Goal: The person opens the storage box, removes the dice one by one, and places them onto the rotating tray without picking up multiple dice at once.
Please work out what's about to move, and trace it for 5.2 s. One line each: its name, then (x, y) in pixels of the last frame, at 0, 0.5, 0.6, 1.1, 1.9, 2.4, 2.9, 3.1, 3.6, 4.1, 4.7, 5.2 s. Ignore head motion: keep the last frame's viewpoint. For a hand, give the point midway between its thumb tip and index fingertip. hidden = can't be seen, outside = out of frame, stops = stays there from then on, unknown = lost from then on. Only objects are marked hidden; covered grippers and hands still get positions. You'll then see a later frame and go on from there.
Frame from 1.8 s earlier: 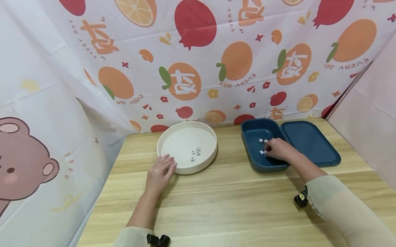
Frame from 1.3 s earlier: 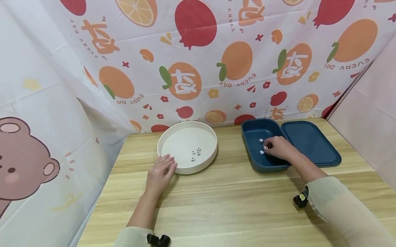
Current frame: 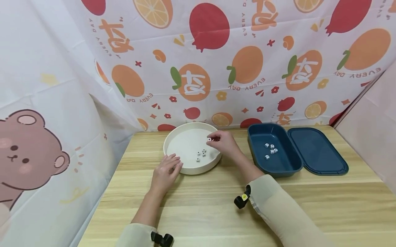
small white die: (210, 139) (194, 143) (192, 144) (192, 151) (192, 153) stops
right hand: (197, 140) (181, 145) (179, 146) (180, 153) (181, 155) (181, 150) (210, 138) (230, 140) (256, 155) (255, 160) (254, 156) (255, 154)

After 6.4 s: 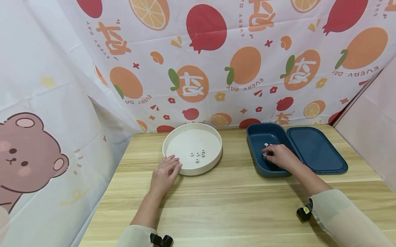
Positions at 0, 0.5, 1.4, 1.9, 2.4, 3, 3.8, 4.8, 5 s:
small white die: (265, 154) (266, 154) (257, 141) (214, 142) (198, 146) (198, 149) stops
right hand: (254, 156) (254, 158) (245, 144) (203, 144) (187, 148) (187, 151) (222, 137) (259, 149) (259, 148)

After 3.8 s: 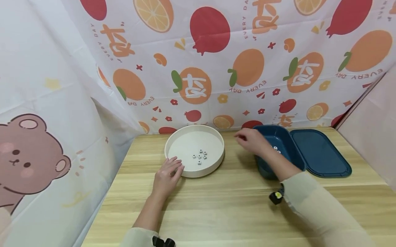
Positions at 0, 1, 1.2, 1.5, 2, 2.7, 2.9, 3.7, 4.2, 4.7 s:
small white die: (275, 148) (274, 148) (273, 148) (270, 149) (268, 148) (268, 147) (267, 146) (262, 140) (229, 137) (201, 149)
right hand: (225, 138) (262, 151) (262, 150) (260, 150) (258, 150) (257, 148) (257, 147) (251, 142) (218, 138) (191, 151)

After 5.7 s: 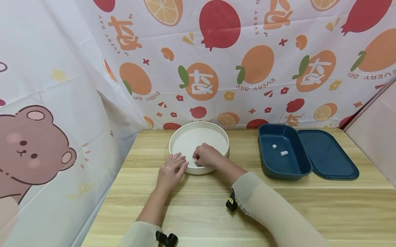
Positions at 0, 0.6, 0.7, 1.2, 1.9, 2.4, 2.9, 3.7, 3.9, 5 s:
small white die: (274, 146) (274, 146) (274, 146) (274, 146) (274, 146) (274, 146) (274, 145) (274, 139) (267, 139) (211, 154)
right hand: (184, 162) (184, 160) (184, 159) (212, 148) (265, 144) (264, 148) (265, 147) (263, 140) (255, 140) (201, 156)

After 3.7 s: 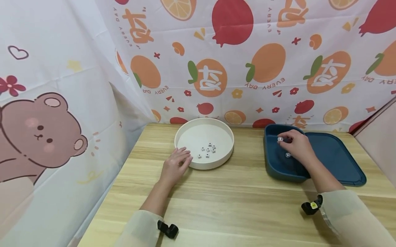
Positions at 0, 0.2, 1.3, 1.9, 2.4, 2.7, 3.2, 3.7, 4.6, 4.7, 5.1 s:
small white die: (280, 139) (273, 139) (215, 150) (214, 154) stops
small white die: (292, 153) (292, 153) (292, 153) (292, 153) (292, 153) (289, 154) (285, 154) (282, 155) (273, 149) (273, 148) (270, 141)
right hand: (269, 140) (261, 139) (206, 152) (203, 156) (217, 140) (258, 129) (276, 147) (269, 154) (261, 147) (260, 148) (258, 140)

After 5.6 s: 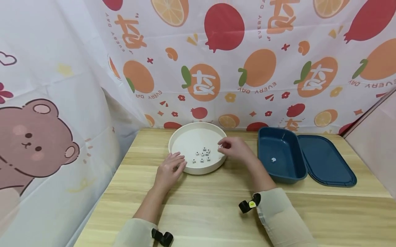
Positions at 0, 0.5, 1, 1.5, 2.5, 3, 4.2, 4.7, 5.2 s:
small white die: (220, 147) (211, 153) stops
small white die: (273, 159) (273, 159) (273, 159) (273, 159) (270, 146) (245, 146) (215, 148) stops
right hand: (209, 148) (202, 155) (202, 150) (250, 144) (258, 148) (232, 146) (204, 152) (204, 152) (204, 149)

